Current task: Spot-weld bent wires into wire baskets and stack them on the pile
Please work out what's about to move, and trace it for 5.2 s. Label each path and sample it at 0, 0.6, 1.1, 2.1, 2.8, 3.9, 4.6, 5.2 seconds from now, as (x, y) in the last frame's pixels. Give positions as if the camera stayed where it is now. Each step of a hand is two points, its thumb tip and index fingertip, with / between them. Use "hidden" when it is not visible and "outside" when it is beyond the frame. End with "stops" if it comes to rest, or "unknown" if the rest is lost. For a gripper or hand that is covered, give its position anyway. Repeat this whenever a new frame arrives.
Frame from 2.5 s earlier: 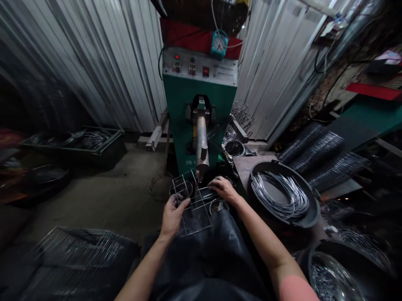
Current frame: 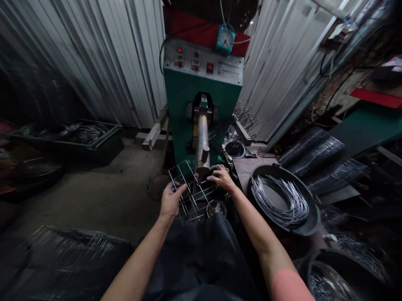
wire basket with arched handle: (190, 193) (184, 208) (171, 260) (187, 282) (193, 293) (199, 272) (201, 261) (203, 255)
left hand: (187, 185)/(180, 186) (179, 205)/(172, 203) (150, 241)/(149, 234) (165, 230)/(175, 200) (184, 206)/(189, 199) (186, 190)/(192, 187) (189, 188)/(191, 188) (190, 187)/(189, 191)
right hand: (207, 177)/(212, 180) (204, 197)/(209, 196) (207, 218)/(208, 214) (201, 211)/(204, 206) (212, 203)/(208, 197) (209, 188)/(205, 185) (209, 187)/(206, 187) (208, 186)/(211, 190)

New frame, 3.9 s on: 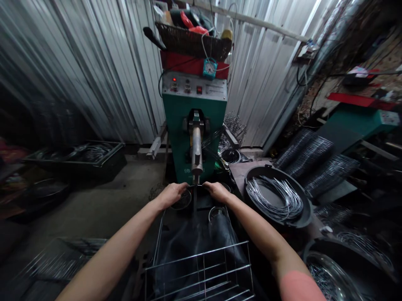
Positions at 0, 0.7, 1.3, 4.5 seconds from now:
wire basket with arched handle: (200, 263) (201, 254) (203, 247) (185, 269)
left hand: (184, 191)/(190, 189) (187, 189)/(190, 190) (188, 188)/(187, 192) (164, 285)/(157, 274)
right hand: (205, 189)/(202, 187) (205, 188)/(203, 188) (204, 187)/(207, 191) (319, 283)/(320, 289)

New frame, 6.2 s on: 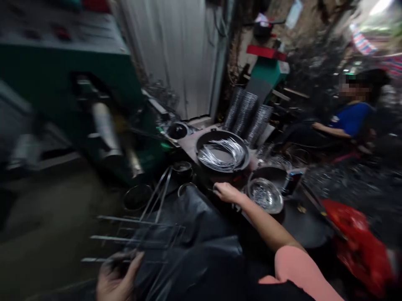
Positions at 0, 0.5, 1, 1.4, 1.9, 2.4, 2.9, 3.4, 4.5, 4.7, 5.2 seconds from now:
wire basket with arched handle: hidden (131, 243) (128, 232) (122, 226) (116, 223) (115, 222) (109, 224) (114, 222) hidden hidden (120, 241)
small wire hook: (215, 190) (160, 191) (153, 182) (143, 178) (140, 178) (139, 178) hidden hidden hidden hidden hidden
right hand: (216, 192)/(216, 191) (158, 191)/(163, 195) (151, 181)/(156, 186) (142, 177)/(147, 181) (140, 175)/(144, 179) (139, 177)/(143, 182) (140, 210)/(144, 217) (142, 208)/(144, 216) unknown

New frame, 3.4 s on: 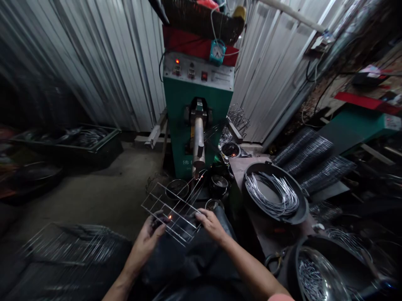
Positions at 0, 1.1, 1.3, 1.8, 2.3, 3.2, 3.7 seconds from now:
wire basket with arched handle: (173, 211) hidden hidden (173, 232) (175, 233) (173, 213) (172, 209)
small wire hook: hidden hidden hidden hidden (210, 203) (200, 184) (198, 181)

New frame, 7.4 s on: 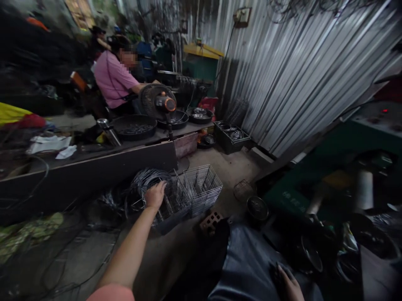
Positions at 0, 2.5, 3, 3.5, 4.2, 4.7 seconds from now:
wire basket frame: hidden hidden hidden (283, 256) (299, 233) (302, 235)
bent U-shaped wire: hidden hidden outside outside (350, 271) (333, 260)
right hand: (280, 267)/(275, 267) outside outside outside (379, 289)/(366, 280) (354, 269)/(345, 262)

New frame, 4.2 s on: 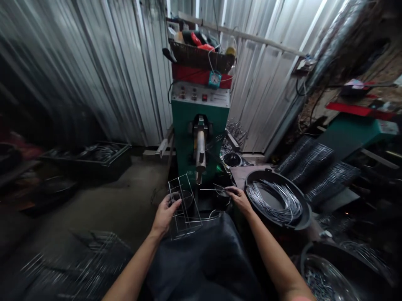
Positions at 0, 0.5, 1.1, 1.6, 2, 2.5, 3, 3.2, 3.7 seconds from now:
wire basket frame: (185, 205) (189, 202) (191, 199) (190, 198) (188, 198) (190, 196) (190, 193) stops
bent U-shaped wire: (217, 195) (213, 195) (214, 192) (214, 192) (213, 191) (215, 186) (208, 188) (208, 187) (208, 184)
left hand: (181, 199)/(179, 194) (187, 194)/(186, 189) (190, 190)/(188, 185) (189, 189)/(189, 185) (189, 189)/(187, 185) (191, 189)/(187, 184) (188, 188)/(185, 184) (188, 187)/(185, 183) (188, 184)/(185, 181)
right hand: (226, 192)/(223, 191) (220, 189)/(218, 189) (221, 186)/(219, 186) (221, 184)/(219, 185) (223, 185)/(221, 184) (223, 192)/(221, 192) (210, 187)/(209, 188) (211, 186)/(210, 187) (209, 183)/(209, 184)

